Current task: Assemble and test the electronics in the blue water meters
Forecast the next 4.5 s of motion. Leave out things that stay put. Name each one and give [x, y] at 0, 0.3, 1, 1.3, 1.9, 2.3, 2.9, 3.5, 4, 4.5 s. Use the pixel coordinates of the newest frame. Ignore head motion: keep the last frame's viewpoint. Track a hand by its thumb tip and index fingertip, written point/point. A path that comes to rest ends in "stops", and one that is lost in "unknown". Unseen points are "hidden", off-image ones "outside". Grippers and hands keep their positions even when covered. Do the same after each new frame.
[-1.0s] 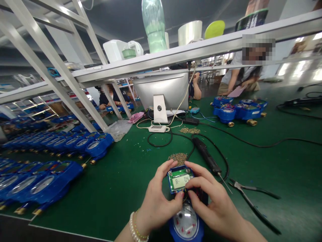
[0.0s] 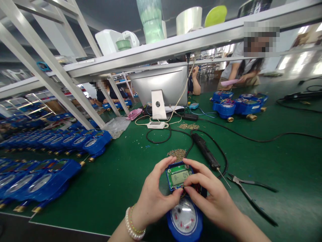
right hand: [191, 186]/[187, 188] [191, 186]/[188, 187] [191, 190]/[186, 187] [185, 186]/[181, 186] [188, 187]/[185, 187] [188, 190]/[184, 188] [190, 192]/[184, 190] [192, 194]/[189, 187] [184, 188]/[186, 160] [190, 193]/[187, 173]

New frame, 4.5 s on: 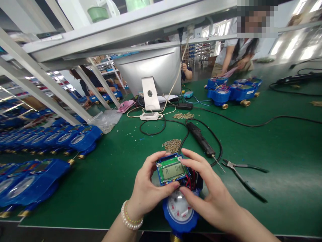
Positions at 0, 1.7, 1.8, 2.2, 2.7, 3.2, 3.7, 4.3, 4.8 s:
LCD circuit board module in blue plastic holder: [172, 170] hidden hidden hidden [169, 166] [167, 159] [170, 162] [170, 162] [169, 165]

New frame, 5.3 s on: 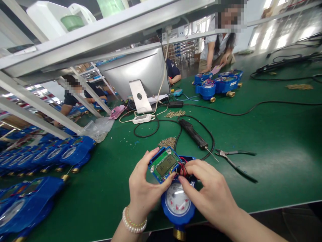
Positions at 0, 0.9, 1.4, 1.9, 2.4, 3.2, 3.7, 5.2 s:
LCD circuit board module in blue plastic holder: [165, 165] [168, 169] [169, 172] [169, 171] [171, 173] [166, 172] [163, 172] [171, 169]
left hand: [170, 172]/[156, 151] [171, 174]/[160, 154] [171, 178]/[163, 158] [170, 179]/[163, 159] [174, 180]/[165, 157] [170, 180]/[160, 157] [167, 179]/[157, 157] [174, 177]/[161, 156]
right hand: [184, 176]/[185, 178] [197, 166]/[191, 163] [193, 160]/[186, 161] [191, 169]/[187, 169] [190, 165]/[190, 169] [193, 162]/[190, 163] [192, 166]/[189, 167] [173, 167]/[174, 168]

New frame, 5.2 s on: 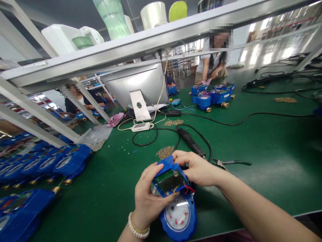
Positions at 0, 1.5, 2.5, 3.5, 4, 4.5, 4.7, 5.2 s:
LCD circuit board module in blue plastic holder: [170, 180] [166, 173] [157, 172] hidden hidden [168, 182] [166, 183] [169, 183]
left hand: [173, 189]/[160, 167] [173, 183]/[160, 160] [165, 180]/[149, 162] unknown
right hand: [172, 177]/[172, 179] [170, 173]/[163, 168] [180, 172]/[176, 170] [234, 182]/[226, 180] unknown

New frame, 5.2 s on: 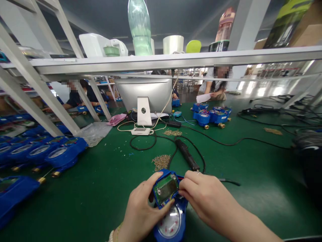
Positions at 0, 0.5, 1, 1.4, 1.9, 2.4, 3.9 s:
LCD circuit board module in blue plastic holder: [166, 189] [164, 192] [161, 190] [160, 189] [159, 188] [157, 180] [158, 179]
left hand: [167, 197]/[161, 174] [166, 202]/[161, 177] [164, 199]/[156, 175] [166, 197]/[155, 174] [166, 197]/[153, 175] [163, 193]/[153, 167] [164, 190]/[155, 167]
right hand: [183, 190]/[183, 195] [179, 187]/[182, 186] [182, 184]/[182, 187] [180, 183]/[176, 184] [173, 187]/[171, 187] [167, 182]/[169, 182] [184, 179]/[178, 174]

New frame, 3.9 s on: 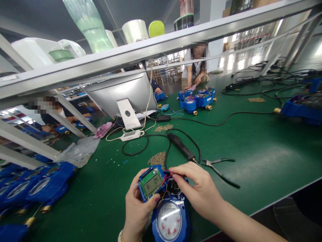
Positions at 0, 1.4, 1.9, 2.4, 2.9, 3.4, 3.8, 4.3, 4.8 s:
LCD circuit board module in blue plastic holder: [151, 183] [161, 188] [167, 184] [179, 182] [187, 187] [186, 188] [182, 185] [180, 184] [176, 183]
left hand: [159, 192]/[146, 171] [168, 197]/[154, 177] [173, 198]/[161, 169] [159, 213]/[161, 168] [165, 186]/[170, 183] [171, 191]/[175, 185] [166, 186]/[162, 186] [165, 183]/[163, 190] [163, 189]/[162, 191]
right hand: [175, 176]/[168, 172] [170, 189]/[169, 188] [180, 188]/[164, 162] [188, 194]/[182, 174] [188, 195]/[187, 181] [186, 194]/[185, 180] [187, 193]/[183, 178] [186, 192]/[182, 178] [184, 192]/[177, 175]

